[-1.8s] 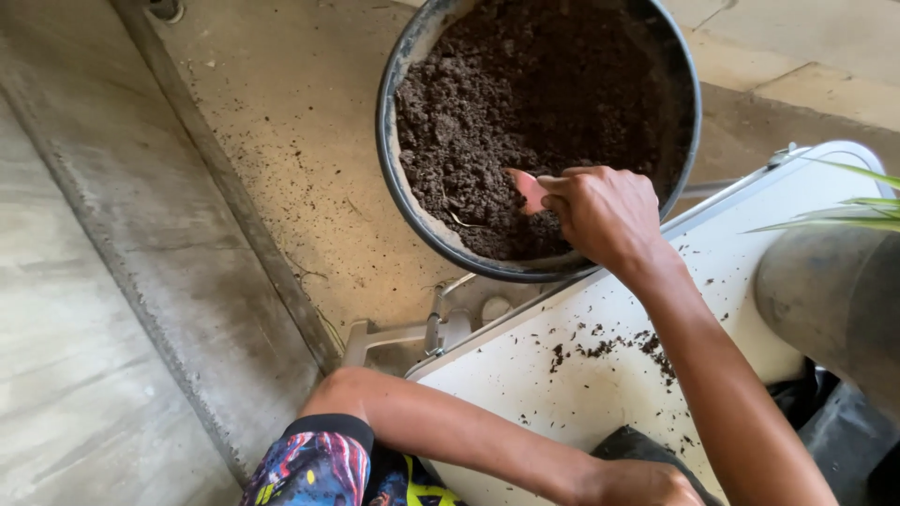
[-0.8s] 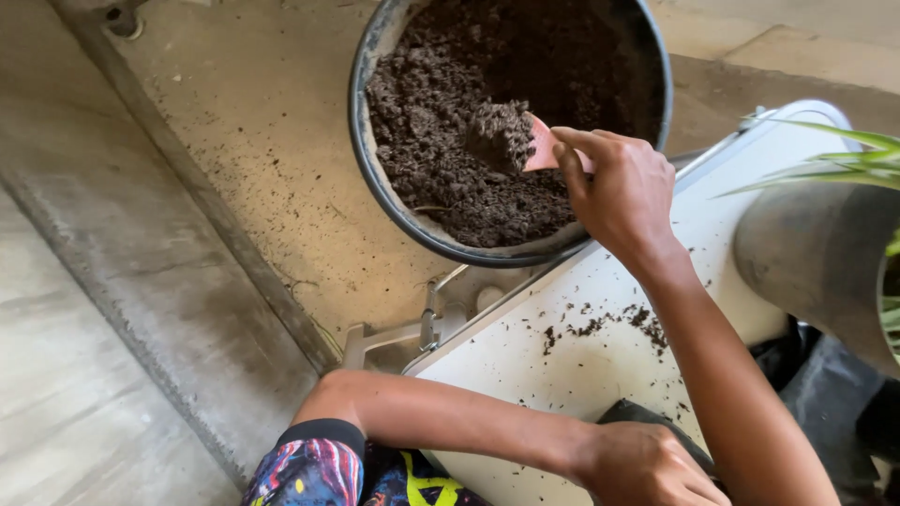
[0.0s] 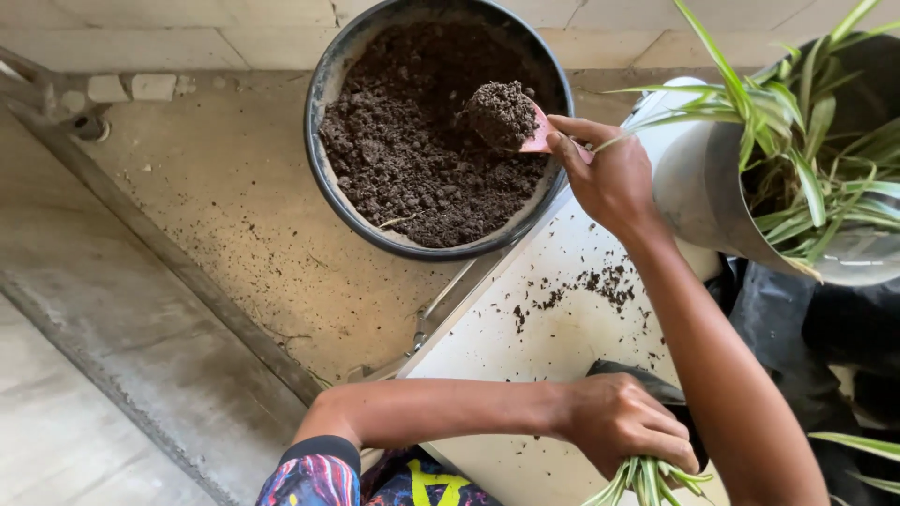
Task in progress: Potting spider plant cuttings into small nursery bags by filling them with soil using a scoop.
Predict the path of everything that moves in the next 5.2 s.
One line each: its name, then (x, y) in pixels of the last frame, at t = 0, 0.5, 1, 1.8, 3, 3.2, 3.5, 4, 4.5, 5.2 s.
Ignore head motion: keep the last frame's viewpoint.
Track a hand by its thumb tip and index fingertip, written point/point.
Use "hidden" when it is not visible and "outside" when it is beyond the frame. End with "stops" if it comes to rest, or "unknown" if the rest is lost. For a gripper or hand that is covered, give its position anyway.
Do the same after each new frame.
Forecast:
pink plastic scoop: (539, 132) (704, 336) (739, 497) (738, 463) (698, 436) (717, 434) (710, 450) (701, 452) (670, 433) (695, 414)
spider plant cutting: (644, 478) (631, 504) (663, 453) (672, 478) (664, 480) (677, 482) (700, 495) (712, 496) outside outside
left hand: (677, 468)/(688, 468) (682, 503)/(680, 484) (714, 458)/(698, 460) (718, 485)/(691, 477) (710, 482)/(687, 477) (723, 485)/(697, 478) (750, 501)/(725, 491) outside/(732, 493) outside outside/(726, 505)
right hand: (548, 135)/(549, 119) (718, 358)/(721, 316) outside/(756, 489) outside/(764, 500) (736, 478)/(726, 461) (745, 489)/(739, 473) (741, 498)/(735, 478) (736, 505)/(723, 485) (707, 490)/(695, 427) (746, 484)/(716, 415)

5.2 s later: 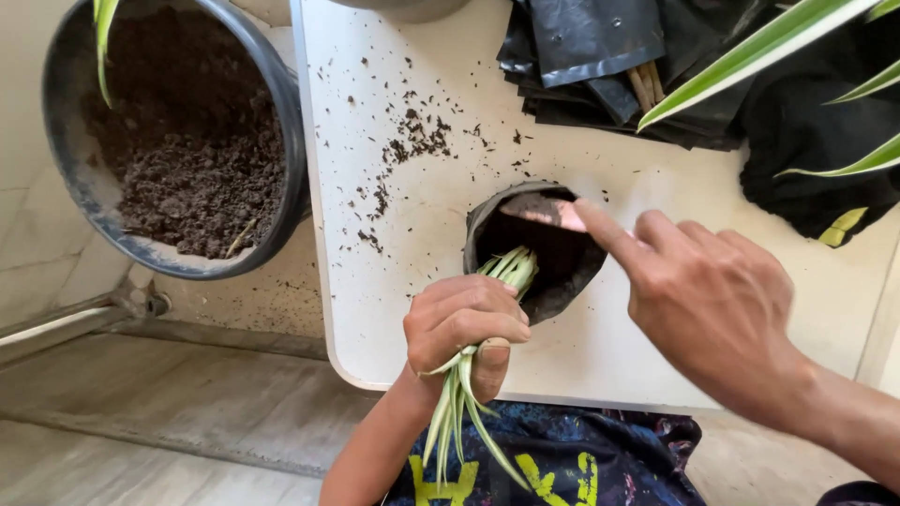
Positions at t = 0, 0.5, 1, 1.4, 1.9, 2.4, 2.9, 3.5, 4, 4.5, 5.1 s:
pink plastic scoop: (557, 214) (553, 258) (547, 233) (540, 213) (614, 224) (600, 290) (607, 288) (601, 247) (544, 238) (565, 230) (614, 176)
spider plant cutting: (461, 363) (459, 366) (459, 370) (537, 291) (520, 288) (513, 303) (521, 297) (516, 320) (551, 432) (525, 407) (545, 303)
left hand: (501, 342)/(521, 332) (496, 348)/(522, 335) (499, 344)/(524, 331) (583, 273)/(588, 261) (574, 287)/(571, 262) (572, 301)/(575, 270) (574, 293)/(576, 270) (584, 320)/(575, 292) (604, 446)/(604, 405) (585, 400)/(582, 375) (546, 329)/(429, 253)
right hand: (661, 245)/(579, 198) (648, 285)/(569, 249) (635, 259)/(573, 220) (615, 280)/(624, 267) (637, 280)/(635, 216) (705, 310)/(664, 309) (683, 298)/(672, 313) (676, 264)/(646, 264) (634, 265)/(584, 242) (629, 265)/(588, 225) (648, 216)/(660, 136)

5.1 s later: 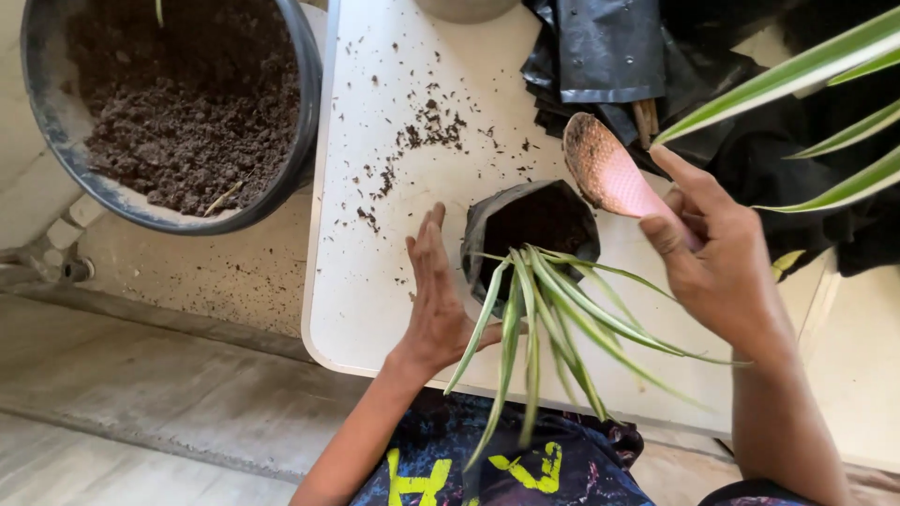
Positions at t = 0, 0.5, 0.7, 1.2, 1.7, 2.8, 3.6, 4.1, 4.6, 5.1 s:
pink plastic scoop: (616, 179) (555, 152) (557, 142) (623, 169) (443, 143) (484, 114) (208, 27) (193, 59) outside (212, 73)
spider plant cutting: (537, 288) (552, 287) (567, 285) (538, 256) (448, 271) (465, 280) (416, 269) stops
open black nursery bag: (532, 236) (522, 226) (524, 220) (542, 225) (506, 243) (454, 193) (372, 176) (379, 180) (380, 172) (374, 170)
left hand: (530, 317)/(437, 224) (478, 291)/(526, 222) (510, 264)/(541, 250) (558, 275)/(550, 249) (493, 237)/(474, 219) (493, 242)/(482, 234) (427, 228)/(431, 226) (431, 229)/(437, 230) (429, 235)/(439, 233) (424, 227)/(440, 230)
right hand: (642, 216)/(658, 149) (557, 194)/(586, 117) (565, 186)/(587, 116) (616, 199)/(618, 211) (479, 185)/(471, 99) (504, 150)/(499, 74) (259, 14)/(227, 6) (229, 53)/(195, 30) (217, 7)/outside (206, 70)/(252, 76)

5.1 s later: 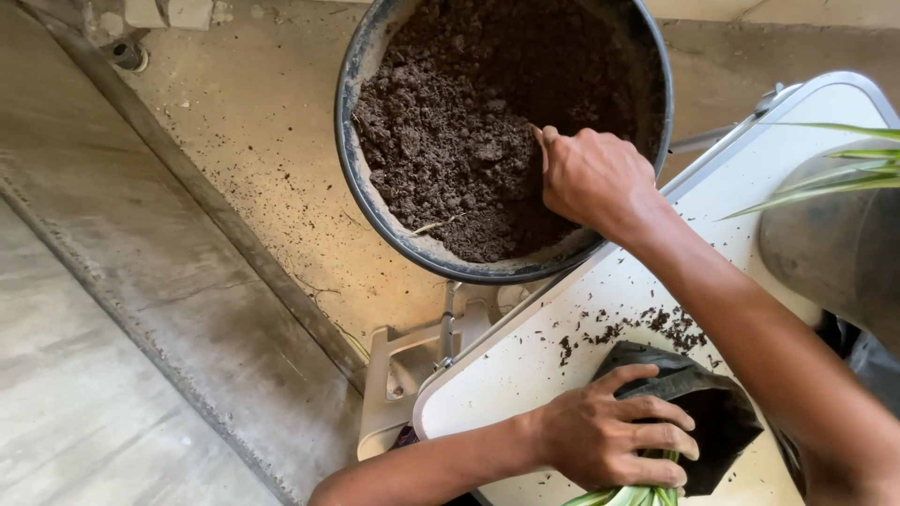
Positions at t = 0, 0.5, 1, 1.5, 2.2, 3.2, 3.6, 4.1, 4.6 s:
pink plastic scoop: (537, 135) (552, 155) (711, 303) (783, 495) (772, 473) (695, 464) (716, 459) (720, 455) (751, 470)
spider plant cutting: (640, 495) outside outside outside outside outside outside outside outside
open black nursery bag: (692, 410) (692, 418) (709, 455) (711, 468) (731, 486) (732, 488) (734, 492) outside outside
left hand: (683, 477)/(680, 476) (672, 480)/(693, 488) outside/(686, 498) outside/(680, 505) outside/(678, 504) outside/(673, 505) outside outside outside
right hand: (543, 137)/(561, 159) (580, 173)/(566, 149) (743, 345)/(711, 271) outside/(803, 468) outside outside/(728, 481) outside/(740, 475) outside/(746, 465) outside/(784, 476)

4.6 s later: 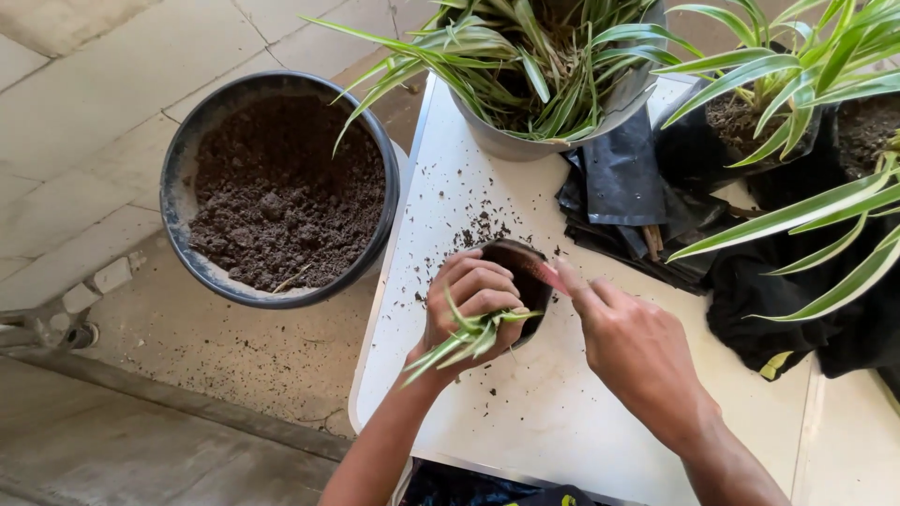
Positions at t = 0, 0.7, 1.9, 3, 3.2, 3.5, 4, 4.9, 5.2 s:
pink plastic scoop: (543, 271) (543, 277) (514, 293) (523, 259) (529, 271) (518, 281) (529, 269) (536, 308) (538, 283)
spider plant cutting: (475, 335) (493, 318) (496, 383) (482, 366) (467, 371) (466, 369) (474, 350) (484, 283) (476, 299)
left hand: (526, 303)/(518, 307) (543, 305)/(545, 313) (535, 361)/(529, 368) (518, 361)/(511, 366) (504, 353)/(508, 365) (507, 356)/(510, 362) (512, 335)/(517, 342) (532, 271)/(528, 271) (518, 350)/(483, 257)
right hand: (601, 311)/(557, 259) (597, 314)/(560, 271) (593, 318)/(533, 286) (601, 297)/(550, 267) (599, 310)/(558, 269) (593, 312)/(546, 277) (581, 307)/(556, 266) (574, 366)/(542, 292) (578, 357)/(557, 286)

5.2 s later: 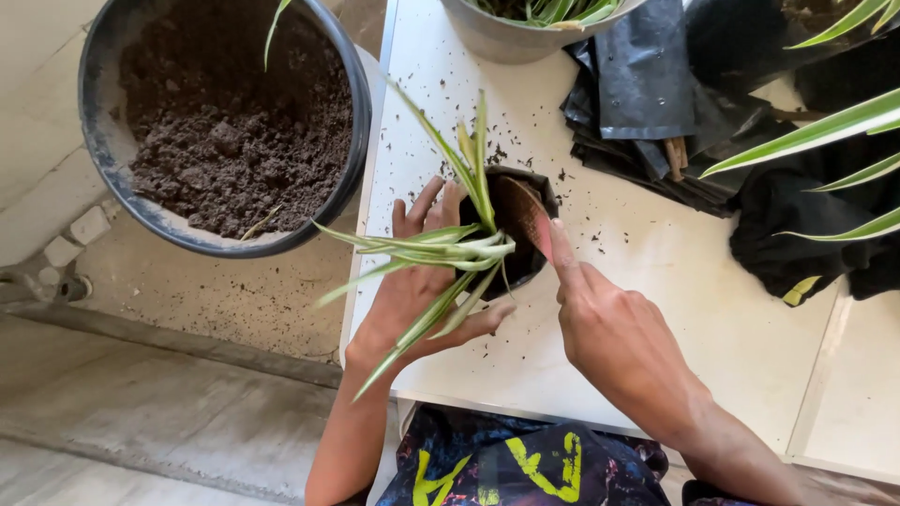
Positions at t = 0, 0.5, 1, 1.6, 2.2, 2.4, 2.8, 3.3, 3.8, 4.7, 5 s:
pink plastic scoop: (534, 222) (540, 230) (527, 226) (543, 212) (619, 203) (576, 254) (548, 229) (532, 214) (557, 218) (567, 225) (612, 240)
spider plant cutting: (461, 247) (468, 235) (455, 240) (444, 237) (473, 268) (470, 279) (472, 300) (466, 313) (465, 308) (480, 265) (529, 208)
open black nursery bag: (506, 228) (513, 235) (513, 232) (504, 245) (538, 241) (528, 233) stops
left hand: (512, 301)/(466, 197) (516, 254)/(500, 213) (505, 244)/(490, 210) (494, 228)/(497, 219) (537, 247)/(530, 225) (521, 252)/(486, 211) (515, 265)/(522, 260) (512, 274)/(519, 263) (509, 273)/(518, 263) (533, 235)/(532, 246) (575, 200)/(561, 208)
right hand: (580, 304)/(556, 224) (586, 306)/(557, 222) (558, 326)/(544, 243) (525, 261)/(564, 197) (605, 256)/(626, 196) (587, 313)/(600, 244) (611, 298)/(563, 223) (616, 258)/(551, 193) (616, 282)/(586, 211) (594, 284)/(581, 227) (635, 288)/(640, 224)

